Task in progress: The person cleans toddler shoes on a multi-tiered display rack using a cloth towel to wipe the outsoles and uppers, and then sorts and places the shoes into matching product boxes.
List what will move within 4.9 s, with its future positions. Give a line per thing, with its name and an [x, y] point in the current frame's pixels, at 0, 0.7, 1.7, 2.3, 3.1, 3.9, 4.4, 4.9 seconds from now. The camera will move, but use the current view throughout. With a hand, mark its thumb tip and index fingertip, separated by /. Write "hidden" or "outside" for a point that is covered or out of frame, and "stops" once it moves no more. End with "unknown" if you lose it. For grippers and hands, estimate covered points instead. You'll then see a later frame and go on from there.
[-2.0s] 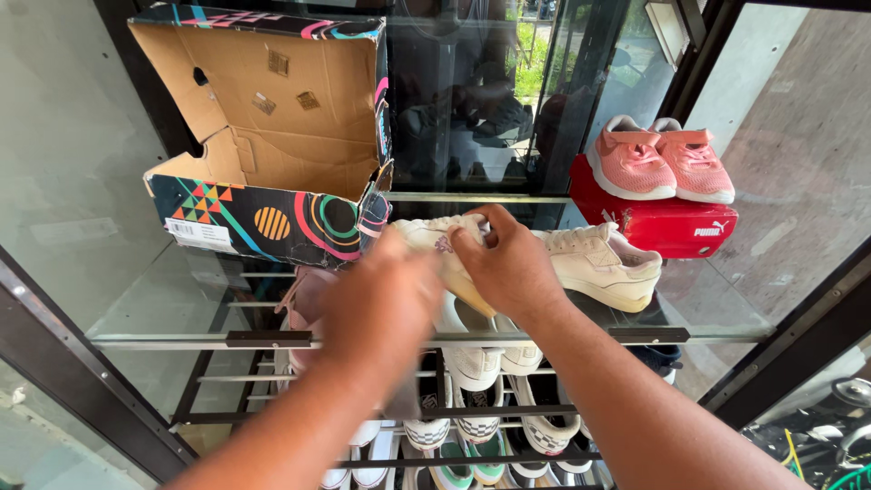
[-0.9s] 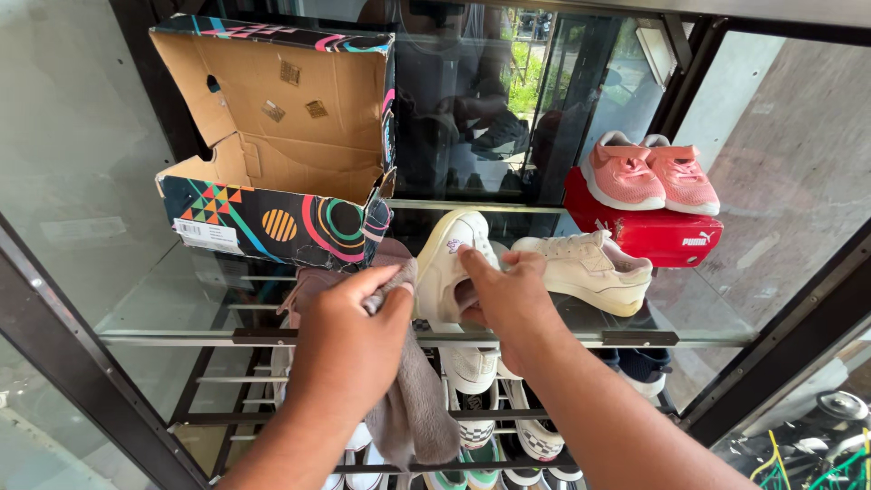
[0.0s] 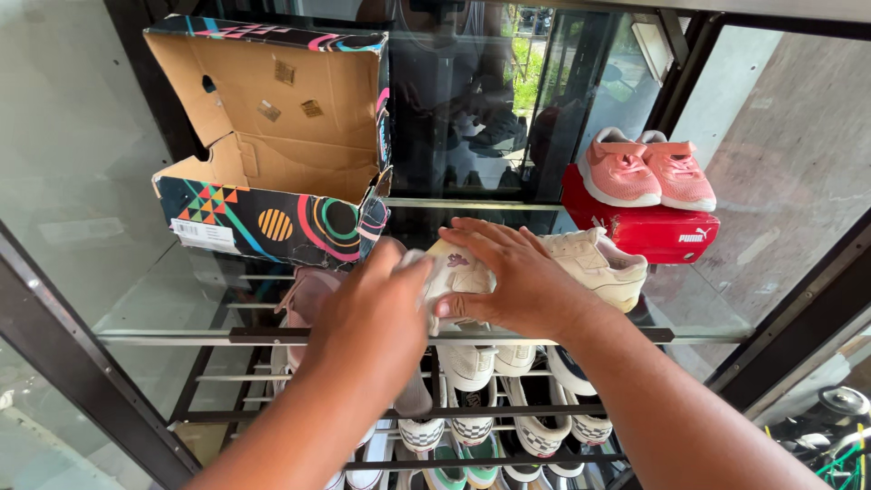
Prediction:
white toddler sneaker with purple butterfly: [460, 279] [443, 278] [441, 243] [475, 227] [473, 250] [473, 287] [458, 287] [463, 280]
gray cloth towel: [414, 361] [414, 422] [399, 347] [440, 301] [380, 351] [437, 354] [397, 354] [421, 368]
left hand: [416, 291]/[430, 264] [408, 328]/[413, 301] [407, 210]/[408, 171] [453, 221]/[451, 181] [424, 246]/[435, 215] [448, 273]/[470, 267] [421, 270]/[418, 254] [442, 278]/[447, 266]
right hand: [440, 316]/[446, 231] [438, 328]/[434, 232] [431, 250]/[457, 193] [465, 218]/[490, 192] [494, 239]/[514, 189] [474, 309]/[484, 255] [455, 311]/[500, 236] [447, 308]/[488, 226]

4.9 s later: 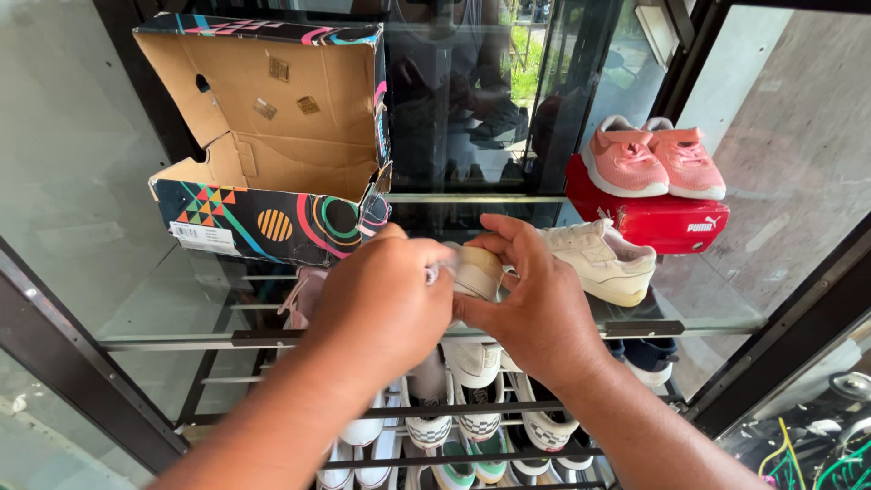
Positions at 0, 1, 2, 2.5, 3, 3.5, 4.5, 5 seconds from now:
white toddler sneaker with purple butterfly: [465, 276] [454, 273] [430, 280] [425, 270] [446, 275] [431, 274] [436, 274] [421, 267]
gray cloth towel: [425, 367] [405, 366] [363, 357] [338, 359] [385, 344] [334, 379] [395, 335] [347, 379]
left hand: [444, 275]/[448, 261] [405, 273]/[428, 250] [357, 267]/[361, 243] [356, 257]/[362, 235] [411, 257]/[421, 243] [347, 286]/[354, 273] [389, 255]/[397, 216] [348, 298]/[355, 270]
right hand: [450, 306]/[490, 220] [438, 302]/[475, 213] [446, 308]/[440, 248] [460, 303]/[436, 242] [433, 330]/[434, 240] [438, 303]/[439, 244] [440, 302]/[438, 241] [441, 287]/[432, 235]

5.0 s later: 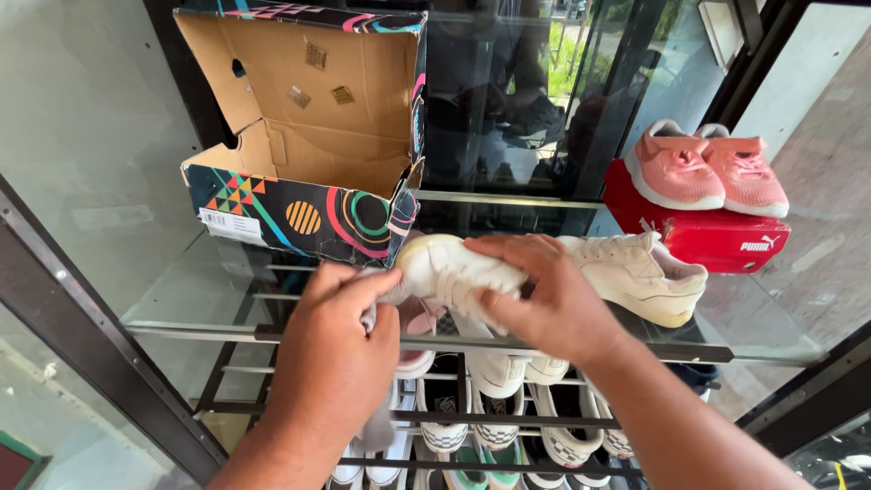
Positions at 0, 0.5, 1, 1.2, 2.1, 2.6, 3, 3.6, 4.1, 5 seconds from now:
white toddler sneaker with purple butterfly: [460, 275] [463, 270] [467, 271] [474, 272] [469, 277] [467, 279] [475, 276] [476, 274] [476, 274] [490, 272]
gray cloth towel: [378, 388] [365, 339] [403, 370] [418, 367] [438, 393] [452, 382] [439, 390] [435, 380] [441, 383] [467, 391]
left hand: [383, 304]/[391, 274] [365, 244]/[369, 218] [419, 294]/[426, 290] [418, 271]/[420, 254] [431, 279]/[422, 254] [434, 271]/[423, 253] [439, 284]/[433, 286] [445, 272]/[432, 274] [451, 281]/[435, 280] [477, 269]/[474, 244]
right hand: [480, 298]/[473, 242] [456, 295]/[466, 232] [469, 299]/[471, 240] [468, 300]/[469, 236] [482, 245]/[465, 229] [481, 242]/[466, 226] [482, 238]/[465, 223] [491, 243]/[473, 233] [492, 239]/[472, 229] [504, 231]/[475, 226]

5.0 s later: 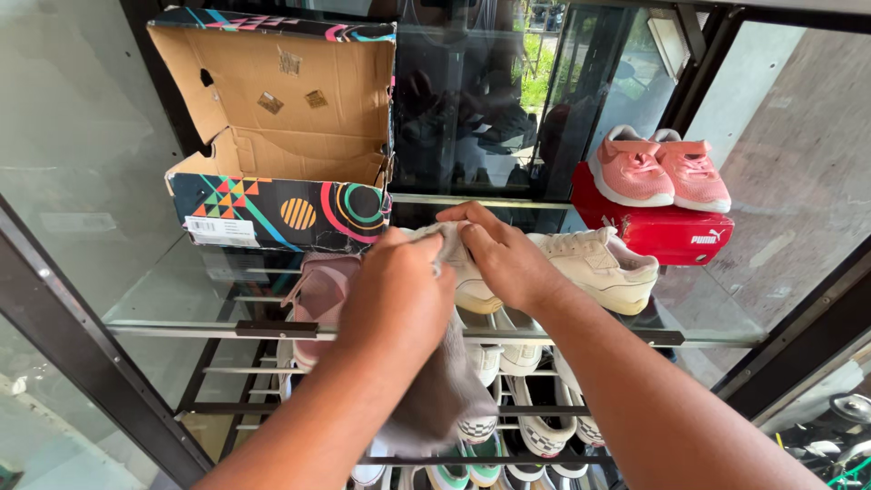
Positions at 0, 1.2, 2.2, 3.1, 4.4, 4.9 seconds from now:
white toddler sneaker with purple butterfly: [459, 267] [444, 261] [437, 268] [469, 290] [462, 299] [449, 297]
gray cloth towel: [438, 374] [459, 384] [418, 379] [425, 391] [373, 403] [347, 398]
left hand: [445, 262]/[442, 239] [467, 322]/[470, 305] [421, 320]/[423, 327] [440, 258]/[443, 231] [419, 293]/[422, 274] [393, 277]/[406, 261]
right hand: [470, 227]/[444, 224] [472, 230]/[446, 227] [465, 238]/[440, 232] [481, 247]/[461, 228] [483, 252]/[457, 247] [473, 254]/[458, 247]

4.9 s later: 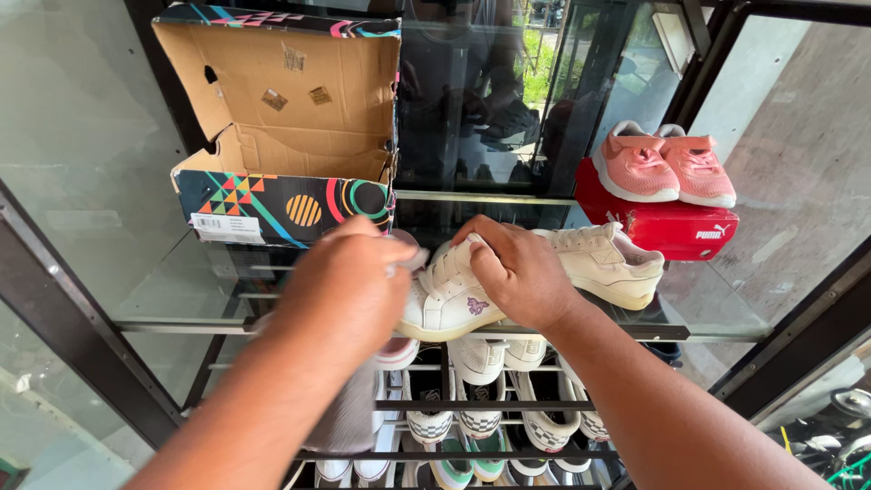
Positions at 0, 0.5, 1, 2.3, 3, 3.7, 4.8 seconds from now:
white toddler sneaker with purple butterfly: [453, 293] [444, 289] [451, 262] [467, 255] [463, 259] [457, 256] [471, 247]
gray cloth towel: [351, 395] [311, 416] [401, 317] [434, 320] [425, 353] [416, 385] [410, 330]
left hand: [396, 273]/[409, 257] [353, 302]/[358, 289] [406, 226]/[410, 201] [443, 245]/[437, 249] [441, 276]/[436, 279] [449, 289]/[458, 257] [421, 233]/[409, 214]
right hand: [478, 249]/[462, 242] [442, 267]/[472, 220] [450, 226]/[444, 213] [467, 218]/[456, 210] [462, 221]/[457, 216] [458, 217]/[452, 216] [484, 261]/[485, 243]

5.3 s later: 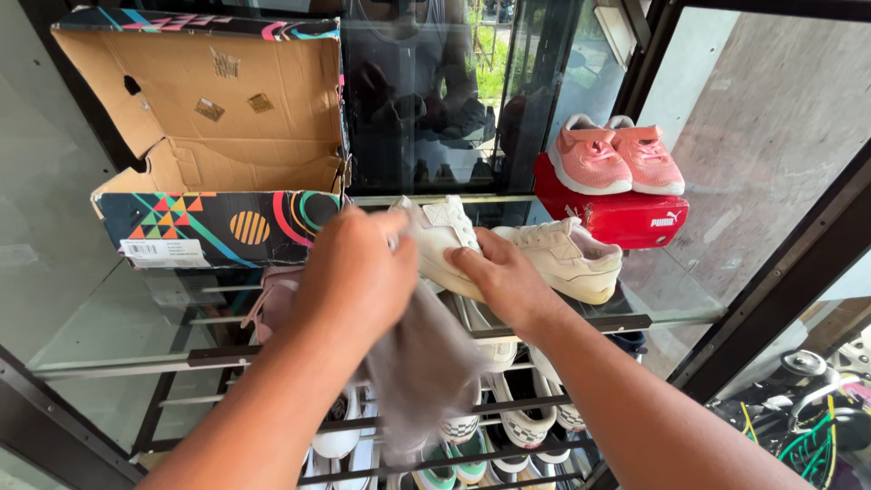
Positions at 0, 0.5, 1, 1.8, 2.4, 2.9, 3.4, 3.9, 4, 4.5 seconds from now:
white toddler sneaker with purple butterfly: [442, 245] [438, 248] [433, 257] [418, 297] [425, 305] [397, 303] [396, 295] [406, 274] [412, 270] [422, 269]
gray cloth towel: [419, 357] [414, 340] [410, 383] [362, 374] [349, 373] [306, 365] [275, 448] [349, 354] [372, 365] [401, 385]
left hand: [409, 239]/[407, 216] [390, 230]/[383, 206] [400, 282]/[397, 268] [369, 272]/[378, 253] [393, 283]/[408, 273] [325, 264]/[327, 253] [295, 306]/[299, 293] [340, 260]/[329, 229] [360, 276]/[347, 240] [374, 257]/[366, 267]
right hand: [452, 254]/[443, 251] [455, 257]/[448, 256] [446, 271]/[448, 248] [440, 340]/[397, 299] [446, 340]/[402, 307] [424, 370]/[400, 303] [398, 346]/[393, 271] [402, 236]/[419, 242] [399, 228]/[421, 240] [396, 226]/[406, 243]

